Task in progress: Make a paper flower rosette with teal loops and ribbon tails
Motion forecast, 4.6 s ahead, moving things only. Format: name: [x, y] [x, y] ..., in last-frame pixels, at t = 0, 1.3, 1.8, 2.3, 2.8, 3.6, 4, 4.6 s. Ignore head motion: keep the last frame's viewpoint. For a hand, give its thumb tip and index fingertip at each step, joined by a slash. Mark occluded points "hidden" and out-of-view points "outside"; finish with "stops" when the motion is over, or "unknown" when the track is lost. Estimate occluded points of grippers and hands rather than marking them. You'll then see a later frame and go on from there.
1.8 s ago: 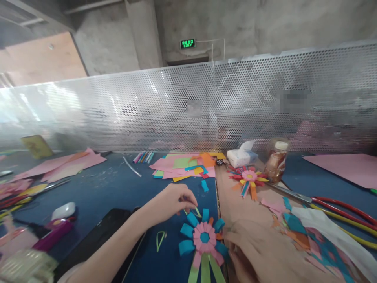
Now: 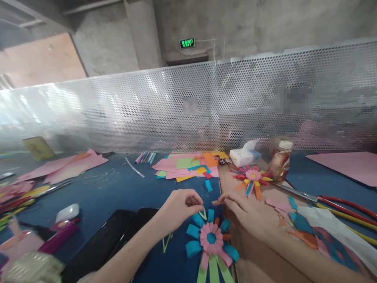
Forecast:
small green paper loop: [193, 212] [193, 212] [193, 212] [193, 212] [193, 212] [193, 210] [214, 213] [214, 207]
left hand: [204, 207]/[203, 207] [204, 211]/[203, 211] [205, 214]/[205, 213] [205, 214]/[206, 214] [202, 202]/[204, 202] [190, 202]/[191, 205] [207, 203]/[209, 207] [206, 196]/[205, 204]
right hand: [227, 196]/[219, 205] [226, 201]/[217, 205] [225, 201]/[216, 205] [224, 202]/[216, 203] [223, 202]/[216, 204] [226, 201]/[218, 206] [221, 201]/[219, 210] [218, 205]/[223, 216]

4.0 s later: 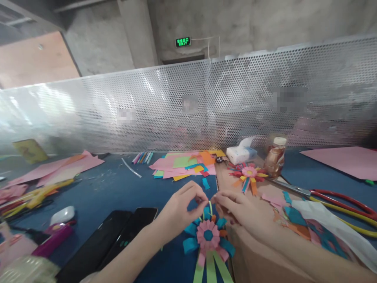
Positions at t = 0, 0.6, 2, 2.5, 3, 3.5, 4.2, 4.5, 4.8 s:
small green paper loop: [210, 208] [210, 203] [194, 218] stops
left hand: [204, 199]/[206, 203] [203, 193]/[202, 201] [195, 212]/[189, 214] [195, 215]/[190, 215] [196, 213]/[190, 215] [193, 212]/[189, 215] [194, 214]/[188, 217] stops
right hand: [218, 197]/[216, 206] [215, 202]/[219, 212] [231, 189]/[228, 197] stops

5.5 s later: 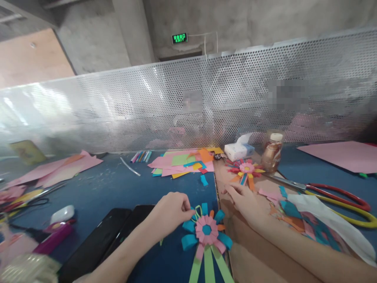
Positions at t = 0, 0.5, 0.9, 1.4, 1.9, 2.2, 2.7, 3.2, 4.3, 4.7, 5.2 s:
small green paper loop: [161, 242] [161, 242] [161, 242] [161, 242] [164, 237] [164, 239] [167, 237] [174, 222] [188, 224] [188, 224] [189, 228]
left hand: [194, 210]/[188, 214] [194, 214]/[186, 218] [196, 212]/[186, 217] [162, 230]/[164, 220] [160, 227]/[168, 225] [167, 232]/[169, 223] [165, 239]/[165, 230] [173, 220]/[170, 218] [181, 224]/[181, 231] [185, 224]/[184, 226] [183, 231]/[184, 238]

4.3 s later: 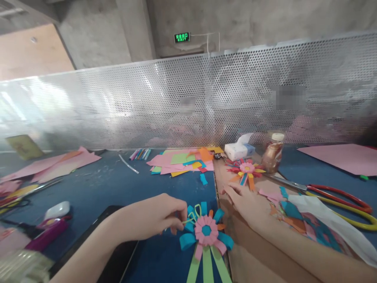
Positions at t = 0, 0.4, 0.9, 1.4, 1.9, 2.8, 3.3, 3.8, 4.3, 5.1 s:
small green paper loop: [188, 222] [188, 222] [189, 226] [190, 229] [190, 230] [191, 231] [191, 232] [190, 232] [191, 231] [190, 228]
left hand: [180, 222]/[179, 230] [184, 223]/[183, 224] [182, 229]/[182, 237] [182, 235]/[187, 243] [183, 231]/[186, 242] [186, 233]/[187, 243] [185, 232]/[188, 241] [187, 235]/[182, 234] [187, 231]/[184, 231] [188, 231]/[182, 217]

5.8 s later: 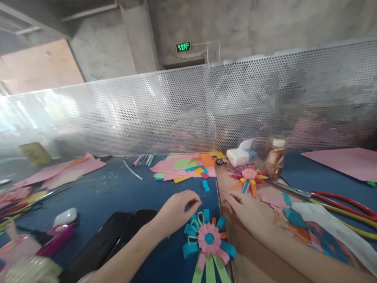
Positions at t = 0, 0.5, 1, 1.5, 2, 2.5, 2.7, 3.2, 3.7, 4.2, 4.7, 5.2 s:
small green paper loop: [200, 217] [200, 217] [200, 217] [200, 217] [200, 215] [186, 194] stops
small green paper loop: [195, 224] [195, 224] [195, 224] [195, 224] [195, 224] [195, 224] [195, 224] [186, 208] [181, 202] [177, 206] [176, 208] [184, 202]
left hand: [199, 201]/[199, 205] [204, 207]/[209, 207] [208, 214]/[213, 210] [200, 201]/[204, 206] [203, 210]/[202, 212] [190, 193]/[186, 197] [198, 218]/[188, 219] [185, 201]/[181, 203] [188, 206]/[185, 204] [171, 205]/[183, 207] [173, 203]/[176, 207] [181, 204]/[183, 205]
right hand: [229, 194]/[224, 204] [222, 199]/[220, 210] [221, 199]/[218, 209] [223, 198]/[221, 208] [223, 199]/[221, 207] [224, 199]/[220, 207] [222, 199]/[220, 207] [222, 198]/[220, 208] [222, 198]/[220, 209] [223, 200]/[223, 211] [223, 200]/[221, 210] [223, 200]/[220, 209]

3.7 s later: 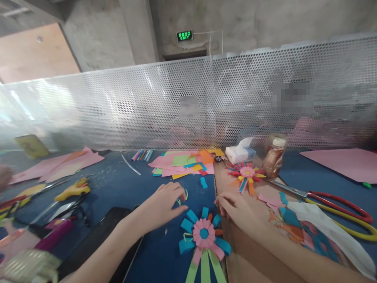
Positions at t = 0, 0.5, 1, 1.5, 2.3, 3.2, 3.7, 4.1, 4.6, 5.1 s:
small green paper loop: [188, 237] [188, 237] [188, 237] [188, 237] [188, 233] [174, 211] hidden hidden hidden hidden
left hand: [186, 204]/[183, 203] [169, 203]/[181, 205] [172, 201]/[174, 204] [179, 202]/[181, 203] [192, 230]/[178, 235] [180, 196]/[178, 199] [196, 219]/[194, 222] [196, 217]/[193, 222] [199, 220]/[195, 223] [198, 211]/[196, 215]

